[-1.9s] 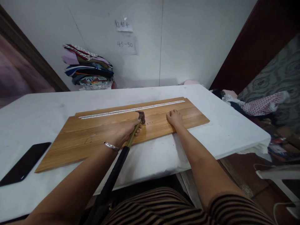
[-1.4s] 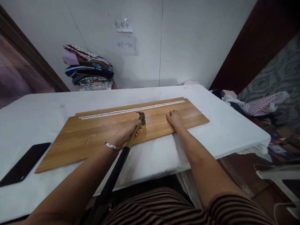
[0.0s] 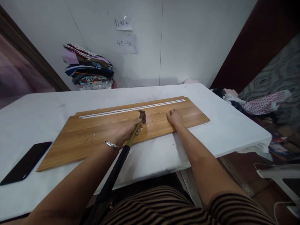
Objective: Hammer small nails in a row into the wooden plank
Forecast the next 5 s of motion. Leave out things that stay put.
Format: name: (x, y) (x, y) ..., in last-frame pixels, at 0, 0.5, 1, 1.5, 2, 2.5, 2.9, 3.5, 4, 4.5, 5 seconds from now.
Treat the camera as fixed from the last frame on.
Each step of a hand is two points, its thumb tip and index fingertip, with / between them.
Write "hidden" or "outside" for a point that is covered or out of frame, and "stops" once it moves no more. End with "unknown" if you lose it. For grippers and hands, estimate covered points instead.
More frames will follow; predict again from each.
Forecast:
claw hammer with yellow and black handle: (127, 148) (127, 147) (127, 147) (127, 147) (128, 147) (128, 147) (128, 146) (129, 145) (137, 140) (154, 136) (161, 137)
right hand: (168, 113)/(170, 113) (168, 113)/(169, 113) (168, 113)/(170, 113) (168, 113)/(170, 113) (168, 113)/(170, 113) (168, 113)/(169, 114) (168, 113)/(170, 113) (169, 113)/(170, 114) (160, 114)/(159, 113) (140, 116)/(142, 116) (144, 121)/(148, 120)

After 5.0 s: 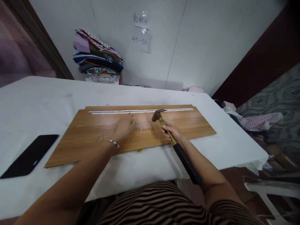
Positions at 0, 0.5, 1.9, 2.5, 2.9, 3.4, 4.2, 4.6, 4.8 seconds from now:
claw hammer with yellow and black handle: (176, 146) (178, 152) (178, 151) (179, 152) (178, 151) stops

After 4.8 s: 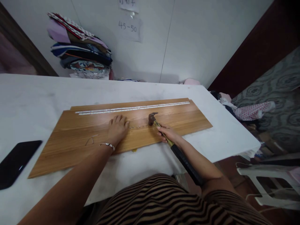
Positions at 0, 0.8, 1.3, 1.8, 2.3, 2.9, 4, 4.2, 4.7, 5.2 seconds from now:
claw hammer with yellow and black handle: (173, 146) (173, 147) (173, 147) (173, 146) (172, 146) (173, 146) (173, 145) (174, 145) (178, 144) (184, 149)
left hand: (128, 122)/(127, 120) (127, 122)/(127, 119) (126, 122)/(126, 119) (126, 122)/(126, 119) (126, 122)/(126, 119) (127, 122)/(127, 119) (127, 122)/(127, 119) (126, 121)/(126, 119) (125, 120)/(126, 120) (148, 125)/(146, 126)
right hand: (154, 127)/(156, 128) (154, 127)/(156, 128) (154, 127)/(154, 128) (154, 126)/(154, 127) (154, 127)/(154, 128) (153, 126)/(154, 127) (154, 126)/(156, 127) (155, 124)/(157, 126) (163, 123)/(165, 125) (171, 127)/(170, 127)

